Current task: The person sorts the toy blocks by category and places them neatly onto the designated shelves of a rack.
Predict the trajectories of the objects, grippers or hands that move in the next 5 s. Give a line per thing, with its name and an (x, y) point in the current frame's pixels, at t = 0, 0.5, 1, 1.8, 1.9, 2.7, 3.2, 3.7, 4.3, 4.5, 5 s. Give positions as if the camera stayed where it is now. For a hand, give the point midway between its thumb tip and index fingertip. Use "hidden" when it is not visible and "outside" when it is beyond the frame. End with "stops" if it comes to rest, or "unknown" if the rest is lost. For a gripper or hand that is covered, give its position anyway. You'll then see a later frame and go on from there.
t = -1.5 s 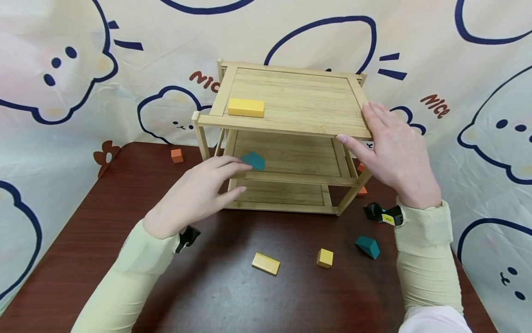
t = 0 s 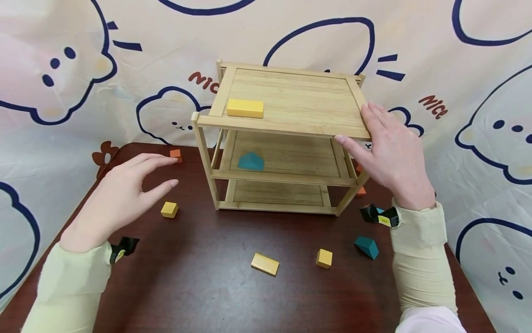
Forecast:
small yellow cube block: (170, 210) (170, 210) (170, 210) (170, 210) (170, 210) (170, 208) (170, 208) (171, 208) (174, 203) (176, 203) (178, 204)
left hand: (171, 172) (161, 171) (162, 179) (168, 194) (169, 195) (170, 206) (171, 209) (169, 210) (173, 206) stops

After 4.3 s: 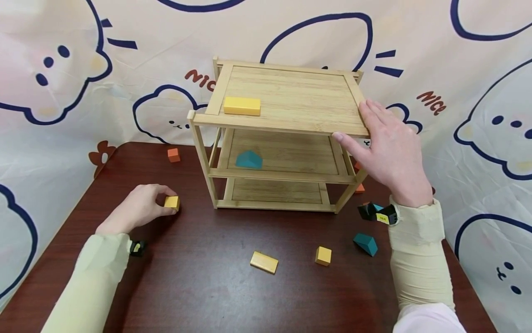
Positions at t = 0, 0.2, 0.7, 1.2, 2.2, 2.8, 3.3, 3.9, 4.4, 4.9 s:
small yellow cube block: (171, 203) (174, 202) (176, 203) (179, 204) (193, 209) (199, 211) (208, 214) (217, 214) (226, 214) (237, 215)
left hand: (171, 205) (172, 204) (173, 205) (177, 206) (191, 211) (197, 213) (206, 216) (215, 217) (225, 217) (234, 218)

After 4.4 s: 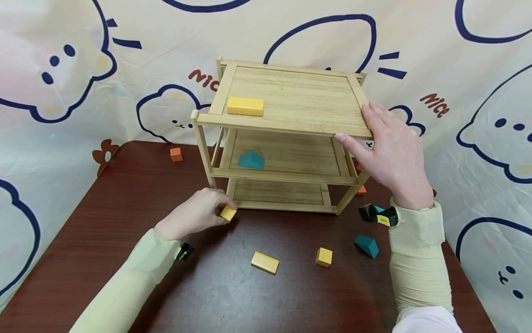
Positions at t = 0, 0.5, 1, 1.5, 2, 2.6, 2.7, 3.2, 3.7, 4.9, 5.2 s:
small yellow cube block: (228, 214) (238, 214) (244, 212) (248, 205) (248, 197) (247, 192) stops
left hand: (227, 216) (236, 217) (242, 215) (246, 208) (244, 199) (241, 193) (241, 192) (241, 191) (245, 196) (183, 192) (172, 176)

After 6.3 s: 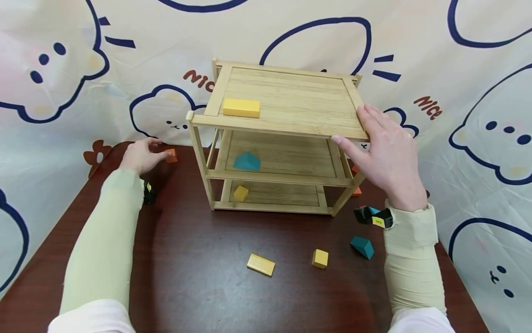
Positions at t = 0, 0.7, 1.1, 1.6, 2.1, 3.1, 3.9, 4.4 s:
small orange cube block: (171, 156) (171, 153) (172, 153) (175, 155) (170, 155) (174, 160) (173, 165) (174, 168)
left hand: (162, 147) (171, 149) (171, 151) (170, 154) (166, 155) (170, 158) (170, 164) (172, 167)

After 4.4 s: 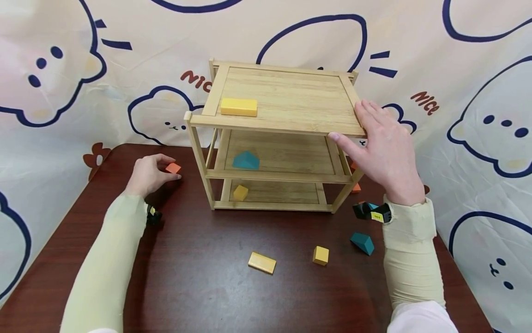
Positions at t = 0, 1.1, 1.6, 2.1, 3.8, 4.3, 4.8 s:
small orange cube block: (173, 168) (177, 178) (177, 181) (178, 182) (185, 195) (189, 202) (199, 208)
left hand: (171, 168) (177, 178) (176, 182) (176, 182) (185, 196) (189, 205) (198, 212)

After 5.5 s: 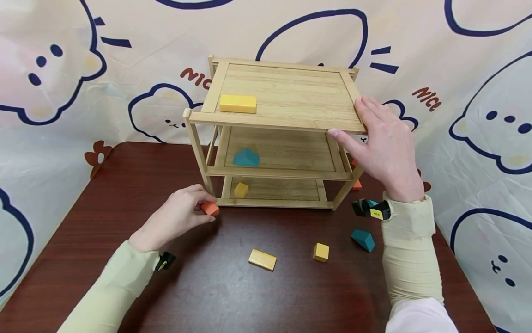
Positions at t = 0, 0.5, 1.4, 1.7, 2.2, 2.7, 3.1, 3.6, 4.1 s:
small orange cube block: (210, 209) (223, 208) (245, 210) (250, 211) (260, 208) (262, 193) (263, 191) stops
left hand: (210, 212) (222, 212) (245, 214) (250, 215) (259, 210) (260, 198) (262, 194) (260, 191) (260, 189)

